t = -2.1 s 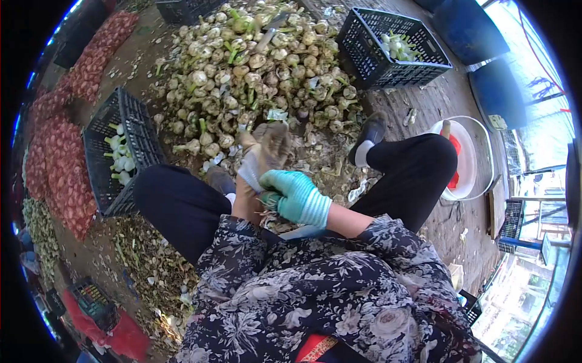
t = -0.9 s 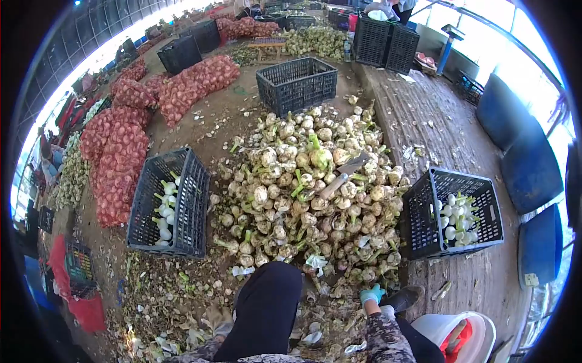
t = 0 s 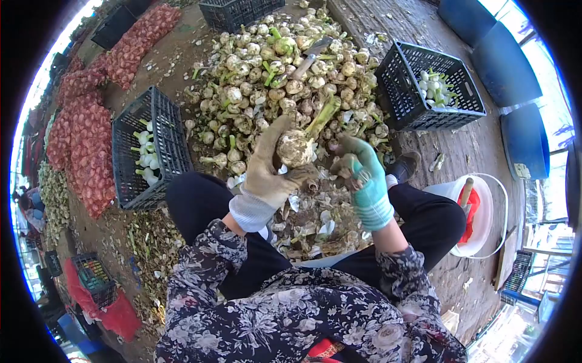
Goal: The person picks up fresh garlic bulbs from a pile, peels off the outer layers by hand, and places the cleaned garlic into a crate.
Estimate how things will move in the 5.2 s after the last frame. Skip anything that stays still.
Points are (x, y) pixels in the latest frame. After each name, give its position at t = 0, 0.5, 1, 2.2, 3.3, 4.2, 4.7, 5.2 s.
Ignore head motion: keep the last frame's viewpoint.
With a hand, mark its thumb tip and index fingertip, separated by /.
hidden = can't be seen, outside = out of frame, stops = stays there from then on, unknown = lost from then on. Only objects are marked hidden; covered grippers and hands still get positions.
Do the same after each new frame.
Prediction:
garlic bulb with green stalk: (297, 146) (304, 145) (311, 146) (294, 152) (291, 153) (286, 168) (287, 173) (292, 165)
left hand: (316, 173)/(289, 121) (313, 169)/(299, 120) (324, 173)/(314, 121) (307, 163)/(304, 129) (286, 137)/(294, 131) (279, 124)/(291, 119) (285, 134)/(292, 120) (288, 130)/(292, 120)
right hand: (344, 159)/(345, 138) (325, 140)/(318, 132) (325, 144)/(324, 135) (348, 146)/(343, 143) (307, 168)/(308, 157) (302, 166)/(302, 161) (302, 173)/(306, 175) (300, 169)/(302, 152)

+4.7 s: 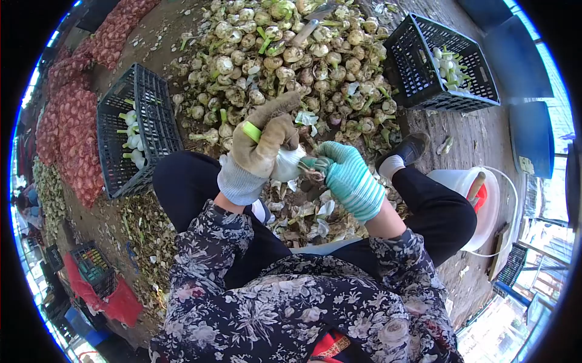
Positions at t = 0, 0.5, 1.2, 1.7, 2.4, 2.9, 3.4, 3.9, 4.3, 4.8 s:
garlic bulb with green stalk: (286, 163) (291, 152) (292, 145) (282, 146) (287, 143) (340, 145) (304, 102) hidden hidden hidden
garlic bulb with green stalk: hidden hidden hidden hidden hidden hidden hidden hidden (231, 60) (256, 96)
left hand: (282, 119)/(292, 97) (286, 111)/(291, 96) (283, 109)/(286, 95) (269, 105)/(283, 108) (282, 108)/(299, 112) (312, 99)/(320, 106) (327, 183)/(318, 173) (302, 163)/(295, 153) (240, 103)/(244, 97) (224, 94)/(244, 77)
right hand: (303, 162)/(307, 164) (301, 157)/(304, 135) (311, 143)/(310, 145) (310, 160)/(308, 132) (313, 172)/(327, 127) (345, 143)/(344, 128) (308, 90)/(303, 91) (221, 72)/(212, 56) (232, 61)/(233, 55) (261, 124)/(274, 84)

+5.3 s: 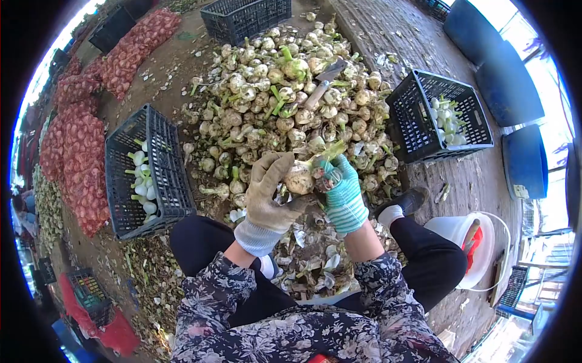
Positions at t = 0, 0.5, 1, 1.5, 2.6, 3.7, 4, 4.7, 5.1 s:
garlic bulb with green stalk: (301, 176) (310, 178) (326, 181) (331, 184) (312, 181) (316, 198) (320, 200) stops
left hand: (309, 196)/(292, 156) (323, 204)/(305, 157) (322, 198)/(337, 176) (330, 205)/(342, 177) (334, 190)/(310, 158) (327, 223)/(324, 179) (330, 226)/(326, 178) (328, 211)/(332, 175) (325, 218)/(332, 173)
right hand: (319, 162)/(318, 151) (336, 172)/(330, 161) (340, 168)/(337, 158) (344, 175)/(343, 164) (334, 187)/(337, 177) (375, 165)/(371, 156) (337, 209)/(342, 167) (359, 174)/(358, 168) (348, 195)/(347, 171)

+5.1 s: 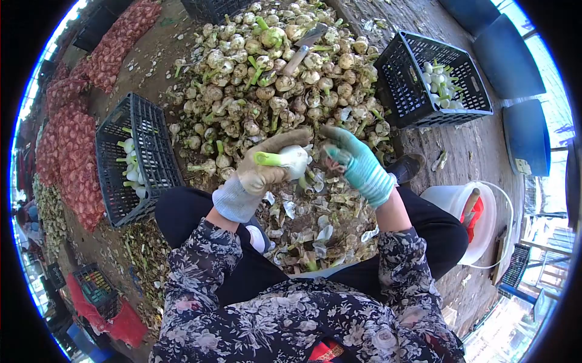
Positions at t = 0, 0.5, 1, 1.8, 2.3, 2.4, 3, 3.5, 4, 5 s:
garlic bulb with green stalk: (292, 162) (290, 154) (294, 157) (296, 167) (295, 151) (284, 155) (268, 158) (269, 157) (435, 63) hidden
left hand: (291, 181)/(302, 133) (296, 170)/(292, 132) (290, 173)/(292, 135) (284, 180)/(301, 141) (297, 164)/(295, 132) (288, 146)/(292, 133) (252, 138)/(271, 123) (273, 137)/(279, 127) (223, 122)/(231, 120) (289, 151)/(262, 109)
right hand: (321, 156)/(322, 131) (302, 153)/(307, 144) (316, 159)/(317, 154) (320, 154)/(318, 150) (310, 161)/(313, 155) (304, 167)/(306, 160) (295, 155)/(297, 149) (298, 182)/(302, 154) (345, 102)/(350, 93) (313, 125)/(306, 116)

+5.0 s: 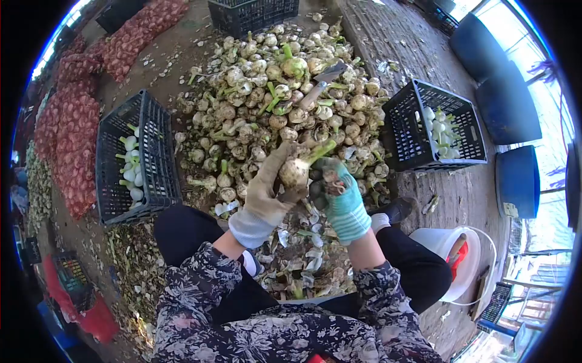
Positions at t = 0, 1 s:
left hand: (309, 192)/(287, 146) (282, 162)/(296, 157)
right hand: (329, 168)/(324, 157) (319, 184)/(320, 172)

